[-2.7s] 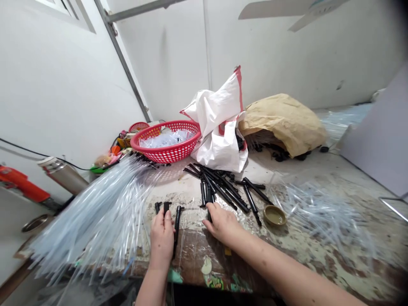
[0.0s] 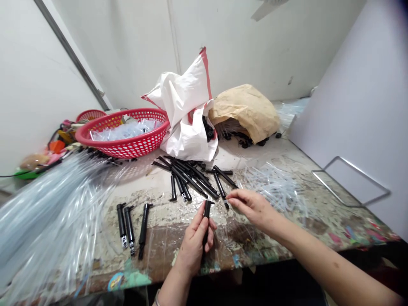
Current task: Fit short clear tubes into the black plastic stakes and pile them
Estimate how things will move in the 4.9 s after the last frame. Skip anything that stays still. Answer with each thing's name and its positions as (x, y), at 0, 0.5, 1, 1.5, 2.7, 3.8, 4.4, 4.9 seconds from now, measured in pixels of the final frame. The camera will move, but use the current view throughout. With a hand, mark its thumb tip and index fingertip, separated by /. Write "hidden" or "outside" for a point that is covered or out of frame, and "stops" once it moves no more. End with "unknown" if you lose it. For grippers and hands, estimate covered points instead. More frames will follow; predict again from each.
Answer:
black plastic stake: (206, 224) (203, 226) (203, 226) (206, 226) (203, 224) (128, 214) (134, 217) (134, 217)
short clear tube: (225, 201) (217, 201) (214, 205) (218, 206) (214, 205) hidden hidden hidden
left hand: (207, 218)/(204, 203) (203, 218)/(205, 206) (204, 217)/(208, 210) (209, 218)/(212, 208) (205, 217)/(207, 205) (136, 210)/(126, 202) (171, 220)/(173, 212) (176, 218)/(174, 213)
right hand: (231, 200)/(228, 202) (222, 202)/(218, 205) (217, 208)/(215, 216) (219, 208)/(221, 217) (215, 206)/(218, 215) (185, 195)/(182, 192) (178, 199)/(173, 197) (182, 213)/(179, 210)

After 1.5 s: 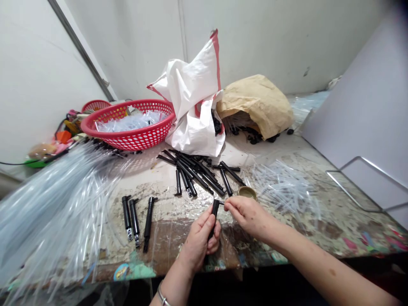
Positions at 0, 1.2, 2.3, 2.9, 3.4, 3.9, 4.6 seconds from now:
black plastic stake: (212, 224) (208, 221) (132, 207) (139, 210) stops
black plastic stake: (178, 181) (178, 181) (178, 181) (178, 181) (181, 183) (189, 217) (204, 224)
left hand: (215, 216)/(218, 205) (211, 214)/(213, 202) (140, 204)/(130, 195) (176, 216)/(178, 208) (180, 214)/(179, 209) unknown
right hand: (226, 206)/(227, 215) (222, 204)/(224, 213) (190, 190)/(186, 188) (182, 194)/(177, 191) (187, 208)/(184, 206) (199, 219)/(196, 208) (261, 164)/(257, 165)

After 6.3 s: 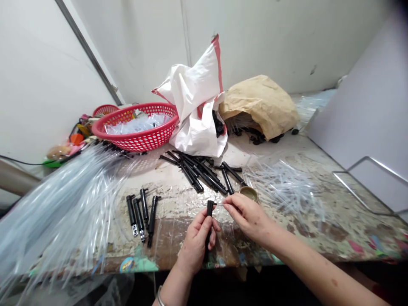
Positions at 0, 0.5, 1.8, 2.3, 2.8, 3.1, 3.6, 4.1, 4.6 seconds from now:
black plastic stake: (208, 226) (209, 227) (199, 217) (148, 200) (147, 210) stops
black plastic stake: hidden hidden hidden (205, 174) (204, 210) (213, 220) (215, 220) (215, 225) (215, 227)
short clear tube: (222, 204) (223, 205) (213, 202) hidden hidden hidden hidden hidden hidden
short clear tube: hidden hidden hidden hidden hidden hidden (262, 172) (258, 181) (249, 190)
left hand: (211, 217)/(215, 208) (213, 220)/(214, 209) (201, 215)/(200, 203) (148, 197)/(144, 191) (208, 200)/(207, 192) (214, 206)/(218, 206) (217, 207)/(220, 206) (216, 209)/(222, 208) (220, 214)/(218, 202)
right hand: (226, 205)/(224, 209) (227, 207)/(224, 211) (219, 192)/(216, 196) (204, 182)/(205, 181) (214, 225)/(218, 235) (259, 175)/(258, 181) (263, 173)/(262, 178) (263, 180)/(258, 182) (254, 193)/(256, 197)

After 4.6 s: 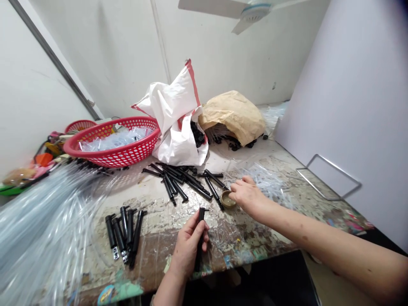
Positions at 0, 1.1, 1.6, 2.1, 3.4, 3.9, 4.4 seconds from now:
black plastic stake: (200, 235) (197, 235) (200, 233) (188, 228) (126, 230) stops
black plastic stake: hidden hidden hidden hidden (198, 218) (194, 227) (195, 229)
short clear tube: (229, 195) (209, 210) (211, 212) (202, 209) hidden hidden hidden
short clear tube: hidden hidden hidden hidden hidden (245, 169) (231, 188)
left hand: (204, 222)/(202, 210) (201, 221)/(204, 214) (204, 221)/(209, 219) (190, 221)/(190, 210) (202, 215)/(201, 200) (197, 215)/(192, 205) (198, 217)/(196, 208)
right hand: (235, 197)/(237, 201) (211, 212)/(210, 218) (211, 213)/(214, 222) (209, 212)/(205, 208) (222, 184)/(219, 186) (244, 170)/(244, 172) (236, 188)/(233, 191)

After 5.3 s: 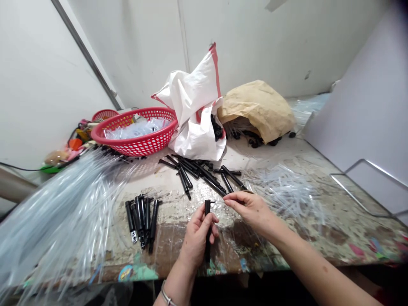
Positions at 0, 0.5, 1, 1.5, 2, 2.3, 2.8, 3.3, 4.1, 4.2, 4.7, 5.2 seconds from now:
black plastic stake: (208, 229) (206, 229) (206, 230) (209, 230) (209, 225) (159, 215) (145, 217) (149, 219) stops
black plastic stake: hidden hidden hidden hidden hidden hidden (187, 180) (212, 201) (213, 223) (212, 224) (210, 228) (211, 229)
short clear tube: (221, 201) (217, 202) (218, 205) (220, 207) (220, 208) (172, 194) hidden hidden hidden hidden hidden hidden
short clear tube: hidden hidden hidden hidden hidden hidden hidden hidden (262, 172) (261, 174) (258, 168) (248, 193)
left hand: (212, 213)/(212, 205) (211, 214)/(214, 208) (212, 215)/(215, 208) (214, 216)/(218, 210) (214, 216)/(217, 207) (165, 209)/(161, 197) (143, 198)/(136, 192) (210, 207)/(213, 188) (217, 210)/(215, 204) (218, 210)/(215, 203) (213, 212)/(214, 203) (216, 213)/(214, 201)
right hand: (226, 201)/(224, 201) (222, 202)/(218, 204) (221, 206)/(220, 214) (221, 208)/(222, 216) (220, 206)/(220, 215) (211, 189)/(210, 192) (190, 184)/(191, 183) (215, 203)/(208, 199) (259, 172)/(263, 172) (257, 173)/(263, 174) (263, 165)/(257, 168) (254, 195)/(252, 199)

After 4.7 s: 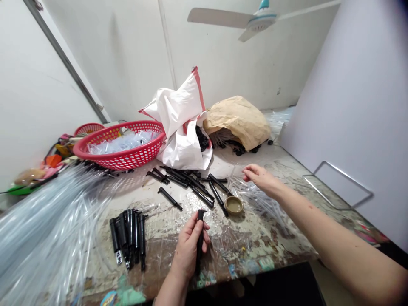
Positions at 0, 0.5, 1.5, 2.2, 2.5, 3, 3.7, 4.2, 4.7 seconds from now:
black plastic stake: (200, 238) (201, 239) (194, 237) (191, 241) (191, 243) (194, 239) (162, 233) (119, 228) (120, 231)
black plastic stake: (170, 198) (170, 198) (170, 198) (170, 198) (170, 198) (170, 198) (170, 198) (172, 193) (191, 222)
short clear tube: (242, 175) (235, 200) (207, 209) (208, 210) (209, 212) (209, 215) (182, 210) hidden hidden
left hand: (202, 221)/(203, 212) (204, 222)/(203, 210) (198, 220)/(201, 214) (198, 223)/(202, 215) (199, 225)/(204, 218) (203, 224)/(208, 222) (170, 223)/(167, 211) (125, 211)/(116, 206) (198, 216)/(197, 209)
right hand: (246, 172)/(242, 175) (240, 201)/(238, 206) (215, 206)/(211, 207) (213, 210)/(212, 210) (212, 215)/(211, 215) (211, 216)/(210, 223) (195, 199)/(190, 202) (177, 204)/(177, 205) (231, 193)/(229, 202)

